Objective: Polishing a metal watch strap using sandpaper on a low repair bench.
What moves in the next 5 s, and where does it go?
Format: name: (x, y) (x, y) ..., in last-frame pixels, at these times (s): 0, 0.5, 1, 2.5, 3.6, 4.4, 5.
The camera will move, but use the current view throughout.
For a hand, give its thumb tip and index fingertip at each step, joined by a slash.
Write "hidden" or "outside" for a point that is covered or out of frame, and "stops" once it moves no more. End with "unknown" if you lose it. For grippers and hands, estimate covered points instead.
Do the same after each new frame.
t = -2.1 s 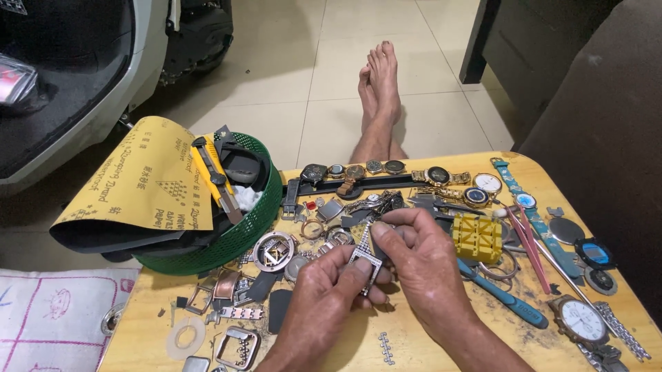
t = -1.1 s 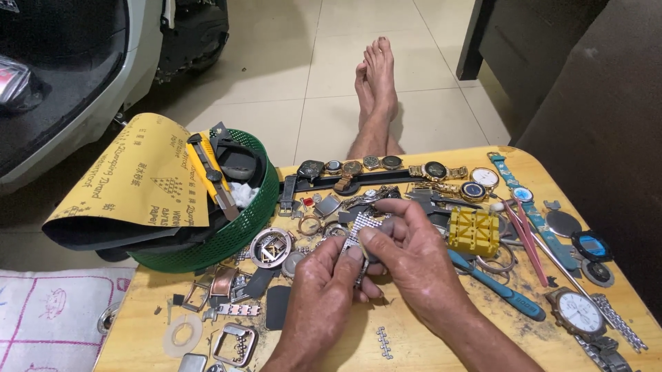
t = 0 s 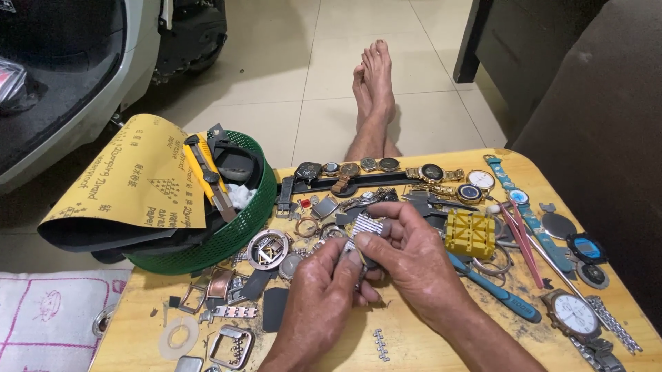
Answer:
silver watch case with metal link strap: (358, 242) (360, 256) (359, 255) (359, 249) (361, 249) (358, 246) (355, 243)
left hand: (359, 259)/(372, 255) (363, 263)/(376, 269) (361, 264)/(374, 267) (360, 260)/(373, 268) (362, 260)/(376, 269) (357, 258)/(371, 265) (355, 255)/(368, 254)

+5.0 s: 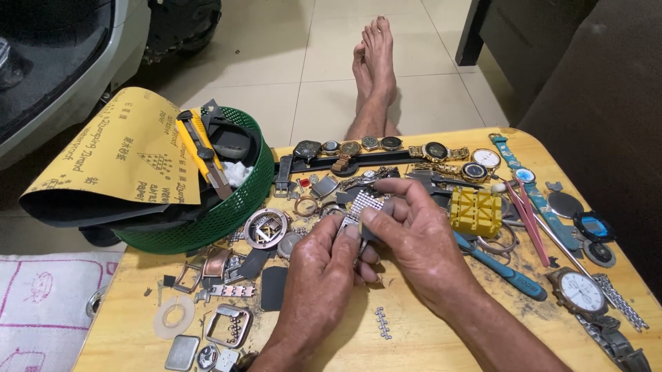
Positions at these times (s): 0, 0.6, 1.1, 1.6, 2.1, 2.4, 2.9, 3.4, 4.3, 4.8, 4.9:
silver watch case with metal link strap: (356, 219) (361, 224) (361, 231) (367, 236) (369, 241) (361, 229) (361, 228) (361, 235) (371, 238) (358, 223) (362, 234)
small folded piece of sandpaper: (369, 227) (373, 214) (370, 219) (369, 226) (365, 229) (364, 231) (370, 214) (367, 223) (368, 227) (367, 233) (369, 220)
left hand: (356, 232)/(370, 231) (360, 233)/(375, 242) (360, 233)/(371, 250) (368, 238)/(381, 244) (367, 243)/(377, 249) (357, 239)/(371, 235) (360, 233)/(376, 245) (363, 238)/(375, 244) (370, 242)/(384, 250) (360, 235)/(373, 239) (364, 239)/(381, 240)
right hand: (371, 217)/(376, 185) (378, 206)/(385, 186) (375, 210)/(382, 189) (368, 219)/(368, 193) (365, 219)/(373, 187) (364, 223)/(372, 190) (376, 208)/(383, 191) (366, 215)/(357, 203) (371, 216)/(371, 192) (367, 222)/(368, 192) (373, 211)/(378, 190)

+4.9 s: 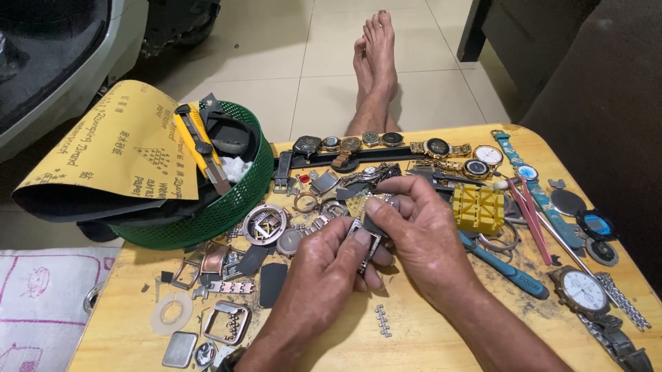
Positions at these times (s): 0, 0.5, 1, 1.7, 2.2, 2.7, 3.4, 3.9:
left hand: (365, 236)/(383, 237) (347, 224)/(368, 248) (355, 224)/(369, 249) (351, 223)/(365, 237) (353, 222)/(365, 242) (349, 223)/(365, 238) (353, 220)/(371, 233) (353, 222)/(367, 229)
right hand: (375, 208)/(379, 186) (375, 207)/(381, 191) (375, 204)/(383, 186) (368, 211)/(376, 182) (371, 207)/(376, 191) (370, 212)/(379, 182) (372, 206)/(369, 202) (373, 210)/(376, 186)

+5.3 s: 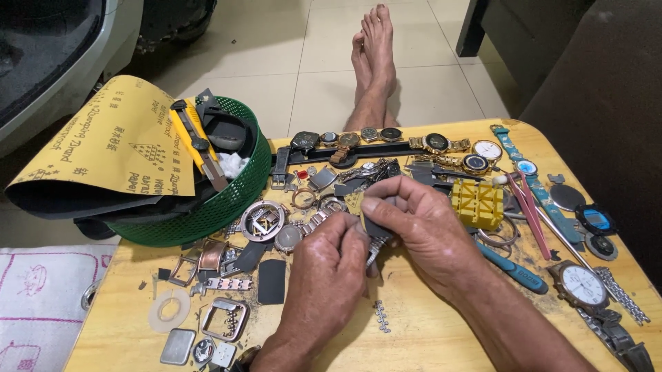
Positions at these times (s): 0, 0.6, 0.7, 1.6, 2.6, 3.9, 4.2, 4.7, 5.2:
silver watch case with metal link strap: (373, 246) (367, 249) (367, 247) (359, 249) (358, 236) (378, 246) (378, 245) (358, 226) (371, 238)
small folded piece of sandpaper: (368, 215) (368, 220) (368, 218) (371, 235) (370, 229) (365, 213) (365, 212) (368, 227) (372, 212)
left hand: (363, 235)/(374, 247) (355, 230)/(366, 248) (356, 230)/(365, 248) (352, 225)/(367, 235) (352, 222)/(368, 233) (365, 238)/(367, 260) (365, 238)/(363, 263) (348, 222)/(362, 235) (362, 233)/(375, 244)
right hand: (369, 210)/(365, 199) (368, 212)/(363, 200) (367, 212)/(364, 202) (364, 218)/(357, 197) (368, 213)/(369, 193) (369, 204)/(368, 196) (369, 204)/(369, 195) (366, 217)/(366, 185) (377, 200)/(378, 187)

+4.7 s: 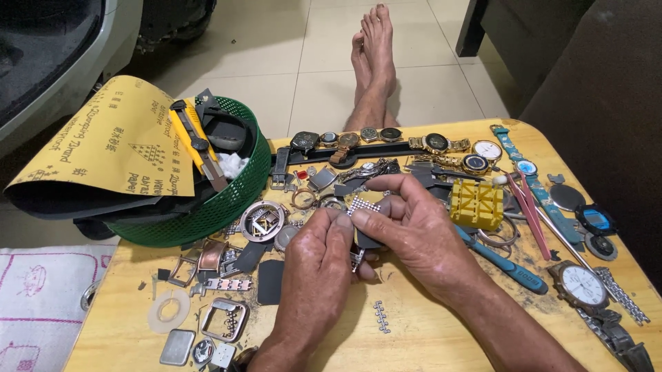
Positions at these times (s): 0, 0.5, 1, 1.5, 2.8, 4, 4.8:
silver watch case with metal link strap: (358, 225) (371, 238) (372, 240) (363, 247) (375, 237) (378, 237) (364, 232)
small folded piece of sandpaper: (367, 226) (372, 212) (363, 211) (372, 235) (369, 214) (363, 215) (372, 217)
left hand: (348, 221)/(362, 234) (362, 233)/(374, 243) (358, 236)/(364, 256) (353, 229)/(363, 244) (370, 242)/(380, 237) (372, 245)/(387, 245) (365, 234)/(376, 234)
right hand: (366, 216)/(366, 185) (376, 199)/(378, 187) (371, 211)/(368, 196) (368, 221)/(363, 192) (376, 200)/(380, 184) (365, 210)/(378, 182) (376, 204)/(375, 193)

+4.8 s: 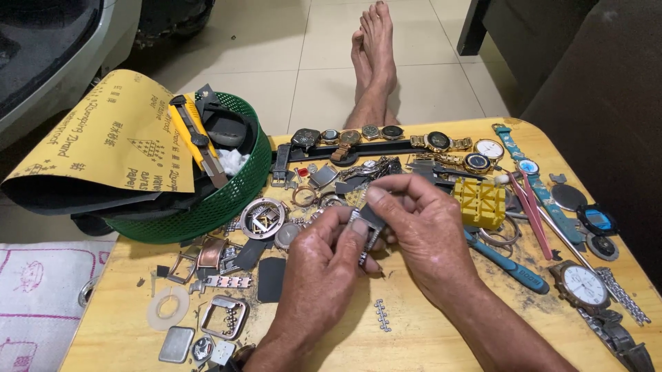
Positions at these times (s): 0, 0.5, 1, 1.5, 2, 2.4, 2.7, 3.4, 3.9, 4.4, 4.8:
silver watch case with metal link strap: (364, 229) (362, 222) (367, 227) (366, 242) (362, 238) (370, 237) (373, 237) (364, 242) (363, 237) (375, 238) (354, 236)
small folded piece of sandpaper: (372, 214) (373, 212) (369, 204) (365, 211) (367, 209) (366, 208) (366, 209) (359, 217) (367, 215) (369, 211) (366, 217)
left hand: (365, 231)/(376, 232) (360, 222)/(373, 226) (359, 228)/(375, 228) (356, 228)/(369, 238) (361, 228)/(369, 235) (364, 233)/(372, 240) (372, 236)/(383, 237) (362, 228)/(372, 226) (360, 234)/(373, 228) (369, 236)/(380, 244) (349, 226)/(358, 213)
right hand: (376, 201)/(375, 190) (379, 197)/(382, 185) (379, 195)/(379, 184) (372, 205)/(372, 185) (376, 203)/(377, 188) (373, 203)/(371, 199) (372, 201)/(373, 198) (365, 216)/(356, 204) (370, 215)/(365, 205) (375, 210)/(369, 198) (373, 215)/(367, 204)

